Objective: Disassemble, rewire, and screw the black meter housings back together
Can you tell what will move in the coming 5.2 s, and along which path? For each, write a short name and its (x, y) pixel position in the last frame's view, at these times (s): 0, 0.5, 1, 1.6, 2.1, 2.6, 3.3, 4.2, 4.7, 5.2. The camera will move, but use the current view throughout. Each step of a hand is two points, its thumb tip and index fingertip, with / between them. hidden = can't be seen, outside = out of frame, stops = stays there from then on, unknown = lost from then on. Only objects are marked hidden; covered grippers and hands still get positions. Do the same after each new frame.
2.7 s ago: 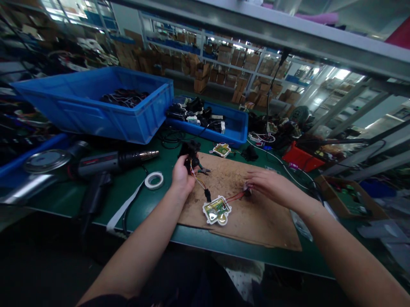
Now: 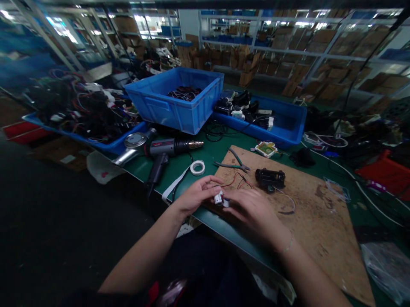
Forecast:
white and red module with black cap: (220, 199) (222, 194) (218, 201) (248, 199) (237, 202) (244, 196) (259, 192) (249, 218) (247, 218) (245, 218)
white tape roll: (197, 167) (197, 167) (197, 167) (197, 167) (197, 167) (224, 190) (237, 193) (221, 213) (218, 214) (218, 214)
left hand: (222, 190)/(223, 185) (218, 188)/(216, 177) (220, 200)/(219, 174) (209, 177)/(211, 171) (198, 164)/(198, 162) (225, 198)/(235, 184) (231, 199)/(228, 189) (220, 210)/(228, 209) (218, 212)/(222, 211) (218, 213)/(221, 212)
right hand: (228, 212)/(222, 197) (233, 202)/(229, 191) (230, 210)/(231, 191) (244, 202)/(251, 187) (240, 207)/(241, 193) (237, 203)/(247, 185) (247, 196)/(265, 180) (239, 225)/(247, 214) unknown

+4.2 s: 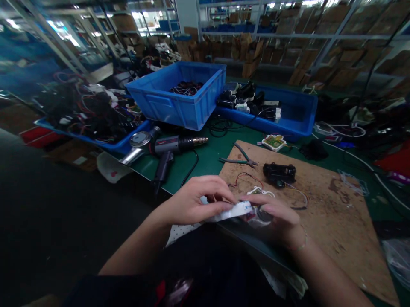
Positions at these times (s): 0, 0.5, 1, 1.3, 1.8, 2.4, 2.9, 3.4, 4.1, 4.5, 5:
green circuit board in white frame: (258, 194) (258, 194) (258, 194) (258, 194) (258, 194) (258, 194) (258, 194) (258, 194) hidden hidden (264, 209)
white and red module with black cap: (259, 215) (258, 215) (256, 216) (255, 216) (255, 217) (254, 219) (253, 217) (264, 208) (267, 204) (274, 197) (280, 194)
white tape roll: (231, 211) (225, 211) (224, 211) (225, 212) (226, 211) (226, 212) (226, 211) (237, 204) (240, 200) (247, 195) (254, 190)
left hand: (229, 207)/(238, 206) (228, 210)/(231, 208) (227, 211)/(230, 209) (227, 211)/(233, 208) (226, 210)/(229, 209) (232, 210)/(232, 209) (230, 207)/(229, 207) (222, 202)/(220, 201) (234, 211)/(241, 191) (235, 206)/(239, 191) (244, 202)/(241, 182)

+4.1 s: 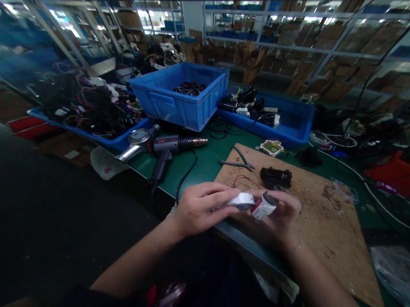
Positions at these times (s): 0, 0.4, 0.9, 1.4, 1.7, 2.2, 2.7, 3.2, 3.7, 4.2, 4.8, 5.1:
green circuit board in white frame: hidden hidden (262, 211) (266, 208) (264, 205) (261, 201) (261, 201) (261, 201) (261, 201) (259, 204) (258, 208) (257, 208)
white and red module with black cap: (265, 206) (272, 201) (277, 198) (272, 184) (255, 191) (244, 195) (246, 197) (250, 198) (249, 193) (238, 190) (243, 198) (244, 194)
white tape roll: (240, 201) (245, 198) (247, 194) (229, 184) (227, 191) (223, 190) (226, 194) (183, 156) (205, 169) stops
left hand: (232, 213)/(240, 193) (233, 208)/(239, 192) (242, 204)/(241, 184) (223, 190)/(228, 178) (221, 196)/(230, 186) (222, 201)/(237, 191) (228, 198)/(237, 189) (189, 152)/(192, 142) (218, 172)/(219, 161) (241, 197)/(246, 186) (242, 203)/(246, 192) (245, 203)/(253, 190)
right hand: (248, 216)/(272, 196) (253, 205)/(280, 190) (259, 200)/(284, 185) (259, 195)/(275, 173) (247, 204)/(254, 178) (248, 202)/(243, 181) (243, 207)/(245, 185) (250, 206)/(251, 186) (244, 207)/(254, 183) (242, 211)/(248, 182) (252, 195)/(252, 200) (251, 191)/(256, 194)

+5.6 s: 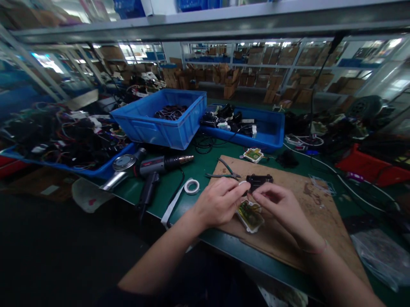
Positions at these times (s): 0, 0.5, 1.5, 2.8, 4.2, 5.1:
black meter housing: (259, 181) (259, 181) (255, 183) (255, 183) (253, 182) (251, 180)
white and red module with black cap: (244, 185) (257, 191) (256, 180) (252, 180) stops
left hand: (241, 198)/(250, 185) (249, 197)/(259, 186) (253, 193)/(253, 174) (250, 191)/(246, 174) (250, 191)/(246, 174) (248, 189)/(245, 173)
right hand: (254, 195)/(255, 197) (260, 195)/(257, 187) (259, 183)/(260, 179) (253, 181)/(259, 180) (252, 179)/(255, 180) (253, 179)/(255, 182)

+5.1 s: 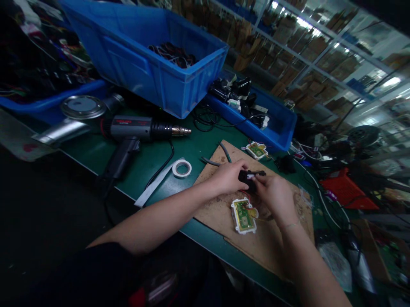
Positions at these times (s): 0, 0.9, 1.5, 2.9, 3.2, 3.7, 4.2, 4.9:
black meter housing: (251, 179) (251, 188) stops
green circuit board in white frame: (243, 216) (243, 216) hidden hidden hidden hidden hidden (240, 228)
white and red module with black cap: (250, 177) (249, 185) stops
small blue wired component: hidden (209, 200) (208, 198) (229, 212) (222, 218) (223, 219) (225, 221) (232, 219)
left hand: (247, 189)/(248, 171) (230, 171)/(226, 162) (214, 206)/(213, 195) (229, 211)/(224, 203) (224, 221)/(222, 217) (221, 213)/(221, 216) (226, 218)/(222, 215) (234, 222)/(230, 216)
right hand: (254, 180)/(253, 182) (260, 185)/(260, 174) (232, 215)/(223, 199) (234, 218)/(229, 212) (230, 224)/(224, 216) (232, 225)/(224, 220) (235, 225)/(227, 222) (238, 221)/(234, 215)

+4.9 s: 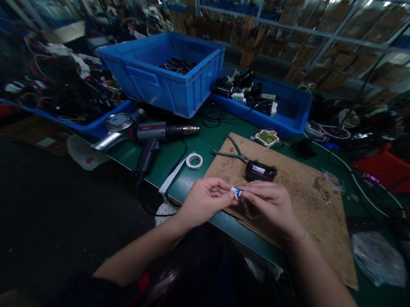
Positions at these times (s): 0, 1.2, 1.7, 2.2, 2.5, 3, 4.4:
small blue wired component: (236, 193) (243, 190) (244, 188) (242, 188) (246, 189) (244, 190) (241, 190)
left hand: (238, 196)/(236, 193) (240, 192)/(244, 191) (239, 189)/(248, 190) (242, 196)/(242, 191) (240, 191)/(243, 188) (242, 192)/(240, 189) (238, 191)/(240, 191)
right hand: (244, 197)/(238, 190) (248, 187)/(245, 189) (250, 185)/(248, 188) (248, 186)/(246, 189) (251, 185)/(248, 188) (249, 188)/(244, 187) (245, 194)/(237, 186)

